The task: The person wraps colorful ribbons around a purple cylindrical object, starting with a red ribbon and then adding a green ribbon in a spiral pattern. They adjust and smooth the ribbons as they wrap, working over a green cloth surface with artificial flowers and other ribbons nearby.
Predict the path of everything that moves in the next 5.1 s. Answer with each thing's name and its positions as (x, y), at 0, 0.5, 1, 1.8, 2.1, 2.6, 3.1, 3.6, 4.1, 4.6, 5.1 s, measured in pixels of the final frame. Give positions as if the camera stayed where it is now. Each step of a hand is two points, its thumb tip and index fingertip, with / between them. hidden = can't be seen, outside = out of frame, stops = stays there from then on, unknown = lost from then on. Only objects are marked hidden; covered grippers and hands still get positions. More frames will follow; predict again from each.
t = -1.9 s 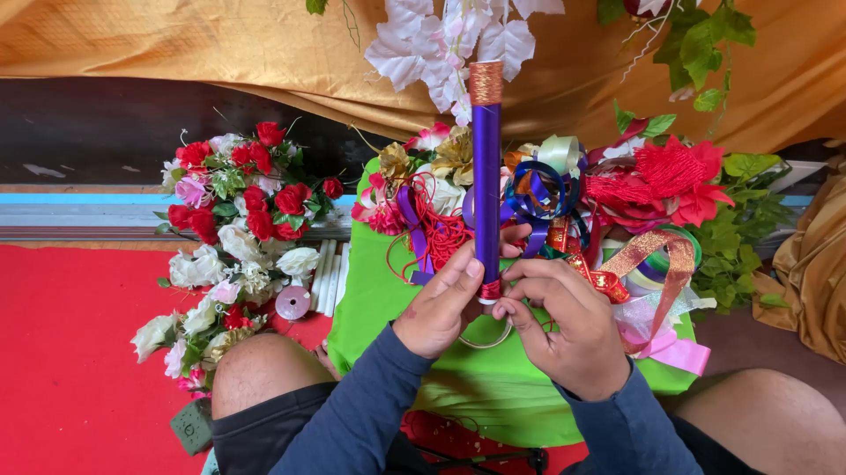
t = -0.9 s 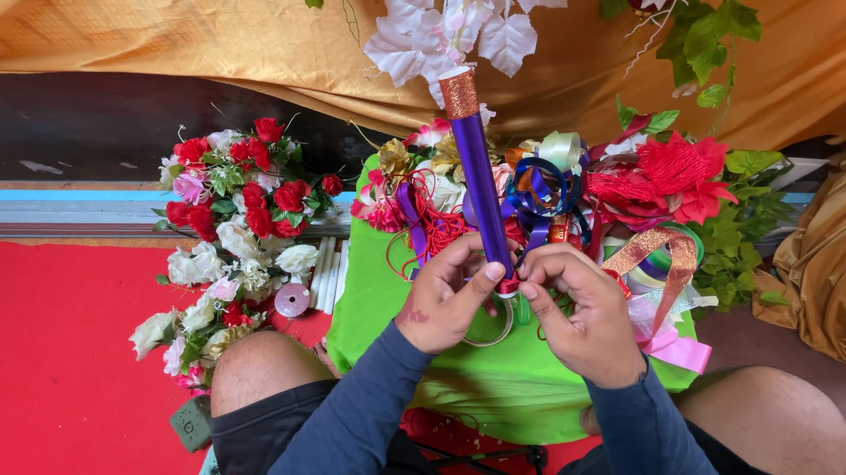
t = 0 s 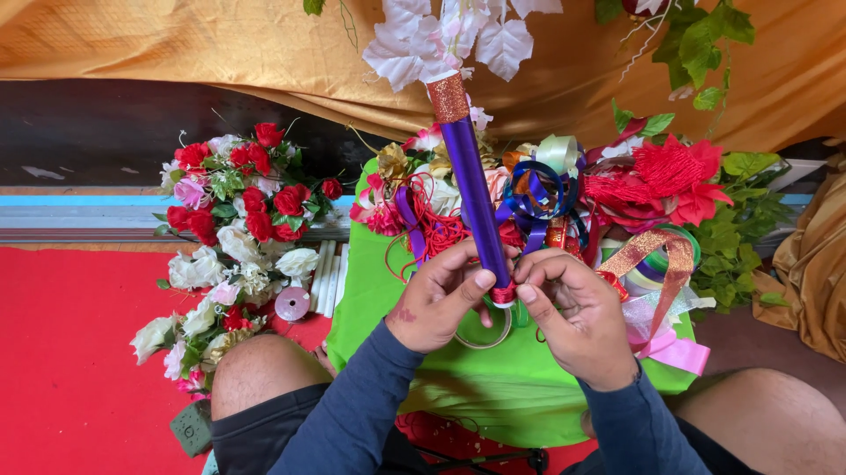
purple ribbon-wrapped tube: (473, 190) (477, 200) (444, 198) (424, 249) (432, 242) (440, 248) (441, 247) (452, 223) (521, 259) (524, 262) (501, 249)
short copper glitter ribbon piece: (447, 99) (453, 128) (386, 118) (337, 224) (349, 188) (366, 182) (368, 177) (408, 137) (544, 191) (543, 197) (505, 168)
left hand: (492, 272)/(508, 252) (503, 278)/(510, 254) (492, 267)/(500, 233) (499, 278)/(494, 248) (487, 285)/(487, 228) (486, 297)/(492, 242) (487, 297)/(494, 245) (484, 276)/(482, 246) (516, 325)/(508, 303) (514, 313)/(518, 297) (499, 294)/(517, 285)
right hand: (522, 285)/(526, 289) (511, 289)/(517, 272) (510, 284)/(517, 281) (526, 280)/(528, 288) (510, 326)/(531, 272) (509, 335)/(513, 293) (507, 336)/(514, 298) (511, 311)/(514, 293) (537, 280)/(533, 236) (527, 286)/(524, 254) (523, 288)/(516, 252)

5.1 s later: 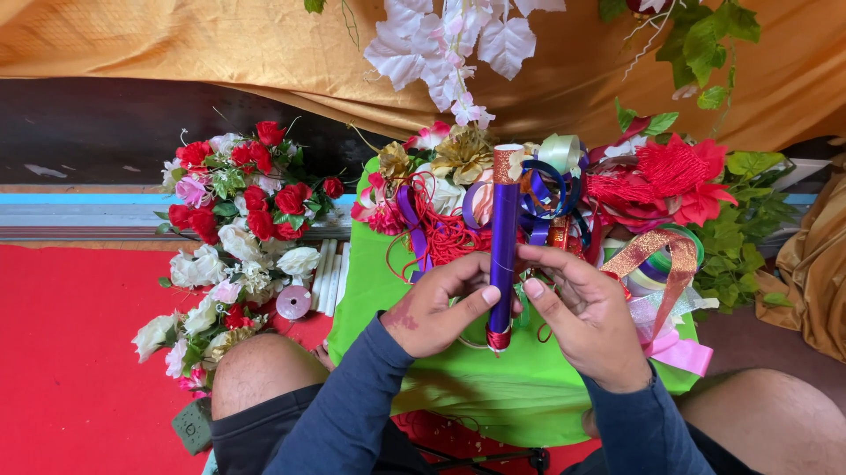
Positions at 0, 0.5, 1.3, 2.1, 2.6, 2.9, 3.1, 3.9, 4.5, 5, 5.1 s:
purple ribbon-wrapped tube: (504, 248) (351, 261) (366, 277) (356, 236) (405, 210) (412, 214) (421, 220) (447, 257) (273, 221) (217, 228) (214, 230)
sheer green ribbon strip: (524, 314) (524, 314) (524, 314) (524, 314) (524, 314) (524, 314) (511, 290) (485, 268) (397, 233) (411, 229) (415, 226)
short copper glitter ribbon piece: (508, 166) (317, 195) (336, 218) (334, 184) (403, 154) (415, 161) (429, 168) (451, 223) (188, 182) (115, 204) (111, 208)
left hand: (501, 293)/(519, 284) (373, 281)/(356, 287) (388, 289)/(364, 295) (378, 265)/(384, 257) (425, 228)/(433, 218) (433, 234)/(441, 228) (442, 239)/(451, 233) (500, 270)/(490, 262) (318, 202)/(317, 205) (247, 200)/(248, 206) (243, 200)/(247, 212)
right hand: (526, 287)/(518, 251) (576, 272)/(567, 250) (558, 287)/(546, 265) (548, 308)/(547, 305) (578, 309)/(572, 296) (532, 328)/(523, 319) (541, 317)/(539, 311) (518, 300)/(523, 288) (509, 289)/(510, 291) (601, 277)/(593, 271) (621, 266)/(612, 257)

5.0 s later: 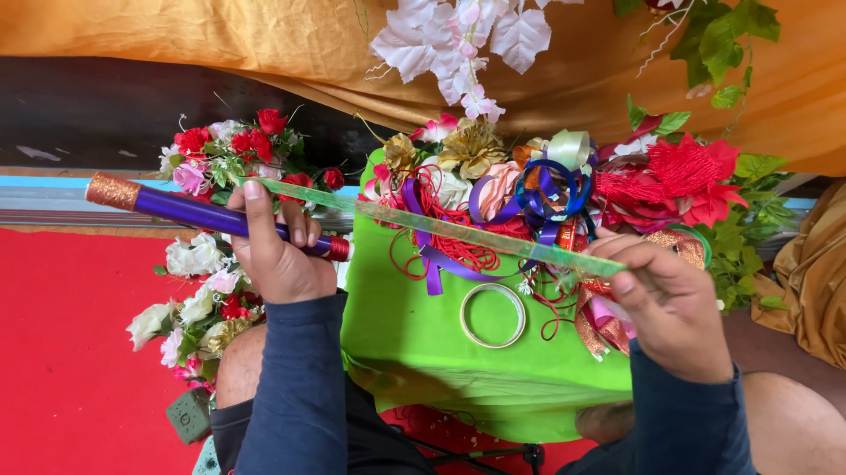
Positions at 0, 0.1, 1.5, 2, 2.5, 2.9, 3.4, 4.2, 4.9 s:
purple ribbon-wrapped tube: (219, 219) (216, 221) (464, 254) (486, 251) (505, 251) (511, 274) stops
sheer green ribbon strip: (436, 227) (440, 224) (537, 307) (519, 308) (535, 312) (539, 304) (531, 302) (532, 312) (543, 290)
short copper glitter ribbon piece: (114, 191) (110, 195) (483, 224) (512, 211) (534, 209) (538, 236) (542, 251) (539, 261) (532, 249)
left hand: (251, 190)/(251, 197) (247, 190)/(251, 203) (501, 272)/(497, 264) (511, 281)/(510, 276) (487, 262)/(511, 259) (509, 279)/(518, 273) (524, 288)/(525, 274) (524, 282)/(521, 282) (523, 284)/(514, 273)
right hand: (611, 278)/(603, 272) (631, 268)/(622, 258) (545, 283)/(544, 262) (514, 292)/(521, 272) (558, 285)/(554, 280) (556, 286)/(551, 268) (543, 286)/(549, 284) (533, 290)/(545, 294) (556, 284)/(558, 280)

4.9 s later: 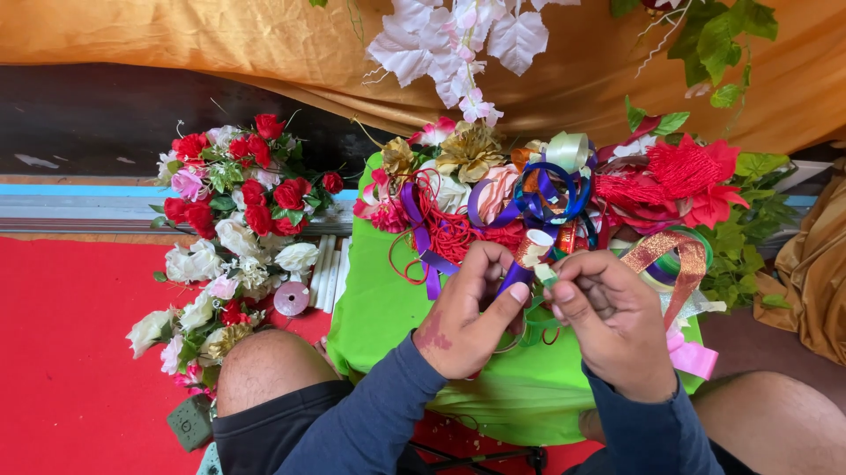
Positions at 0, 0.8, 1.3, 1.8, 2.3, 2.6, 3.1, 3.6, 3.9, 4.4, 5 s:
purple ribbon-wrapped tube: (512, 282) (513, 279) (513, 284) (513, 282) (517, 291) (521, 299) (490, 271) (491, 265) (490, 265) (463, 254) (391, 232)
sheer green ribbon strip: (542, 293) (536, 317) (538, 317) (537, 320) (538, 317) (539, 326) (539, 318) (539, 324) (537, 324) (539, 317) (527, 335)
short copper glitter ribbon piece: (531, 252) (540, 265) (545, 271) (542, 273) (532, 274) (534, 283) (543, 272) (548, 280) (551, 278) (539, 274) (493, 295)
left hand: (522, 287)/(513, 275) (516, 284)/(522, 266) (523, 290)/(532, 270) (526, 292)/(528, 258) (518, 286)/(538, 289) (520, 289)/(539, 300) (519, 280)/(497, 259) (516, 273)/(492, 251) (516, 270)/(489, 253) (488, 258)/(473, 240) (401, 216)/(396, 212)
right hand: (555, 286)/(558, 282) (567, 278)/(574, 263) (569, 277)/(570, 279) (562, 290)/(567, 291) (570, 283)/(571, 244) (555, 291)/(554, 273) (568, 292)/(572, 289) (568, 299)/(574, 296) (573, 293)/(579, 295) (558, 291)/(561, 283) (515, 297)/(510, 289)

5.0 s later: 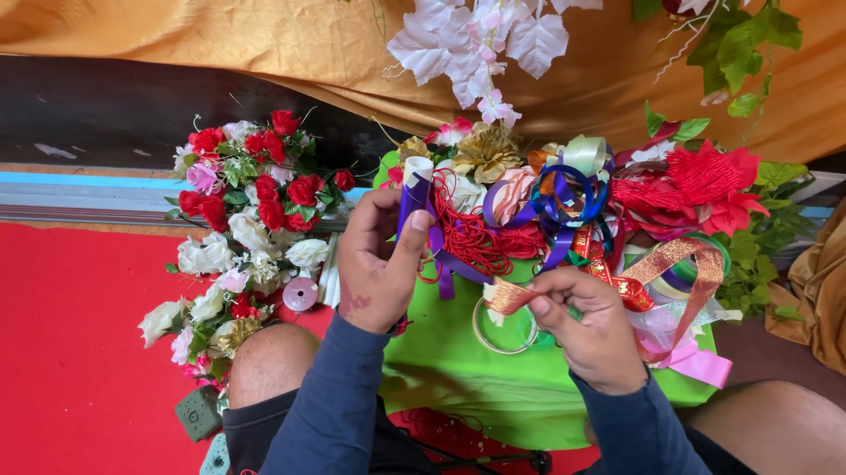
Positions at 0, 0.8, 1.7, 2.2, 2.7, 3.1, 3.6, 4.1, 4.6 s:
purple ribbon-wrapped tube: (410, 231) (414, 228) (485, 271) (487, 295) (508, 295) (513, 290) (512, 290) (510, 296) (508, 301)
sheer green ribbon strip: (542, 338) hidden (549, 309) (560, 309) (543, 304) (537, 293) (536, 296) (537, 309) (535, 309)
short copper glitter ribbon piece: (508, 297) (451, 312) hidden hidden hidden hidden hidden hidden hidden
left hand: (420, 215)/(415, 211) (428, 218)/(422, 211) (537, 304)/(526, 266) (499, 264)/(514, 257) (509, 272)/(532, 273) (519, 274)/(527, 270) (519, 270)/(526, 273) stops
right hand: (530, 300)/(525, 292) (454, 348)/(465, 302) (558, 304)/(546, 282) (586, 295)/(586, 279) (547, 296)/(546, 290) (542, 294)/(543, 289) (542, 292)/(540, 287) stops

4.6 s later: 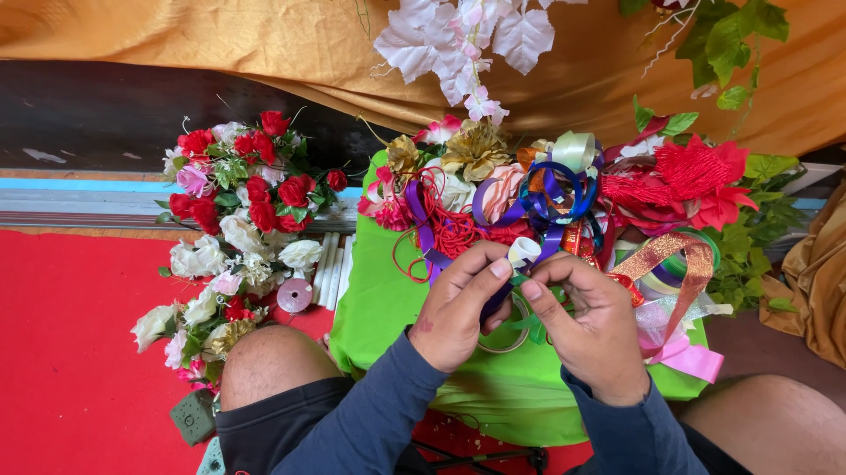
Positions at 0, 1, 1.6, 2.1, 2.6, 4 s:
purple ribbon-wrapped tube: (497, 298) (495, 301) (499, 305) (489, 317) (496, 325) (499, 302)
sheer green ribbon strip: (525, 306) (527, 305) (527, 305) (526, 300) (516, 296) (523, 287)
left hand: (506, 265)/(521, 271) (503, 264)/(518, 278) (511, 272)/(520, 277) (499, 267)/(521, 262) (501, 271)/(540, 262) (503, 267)/(508, 270)

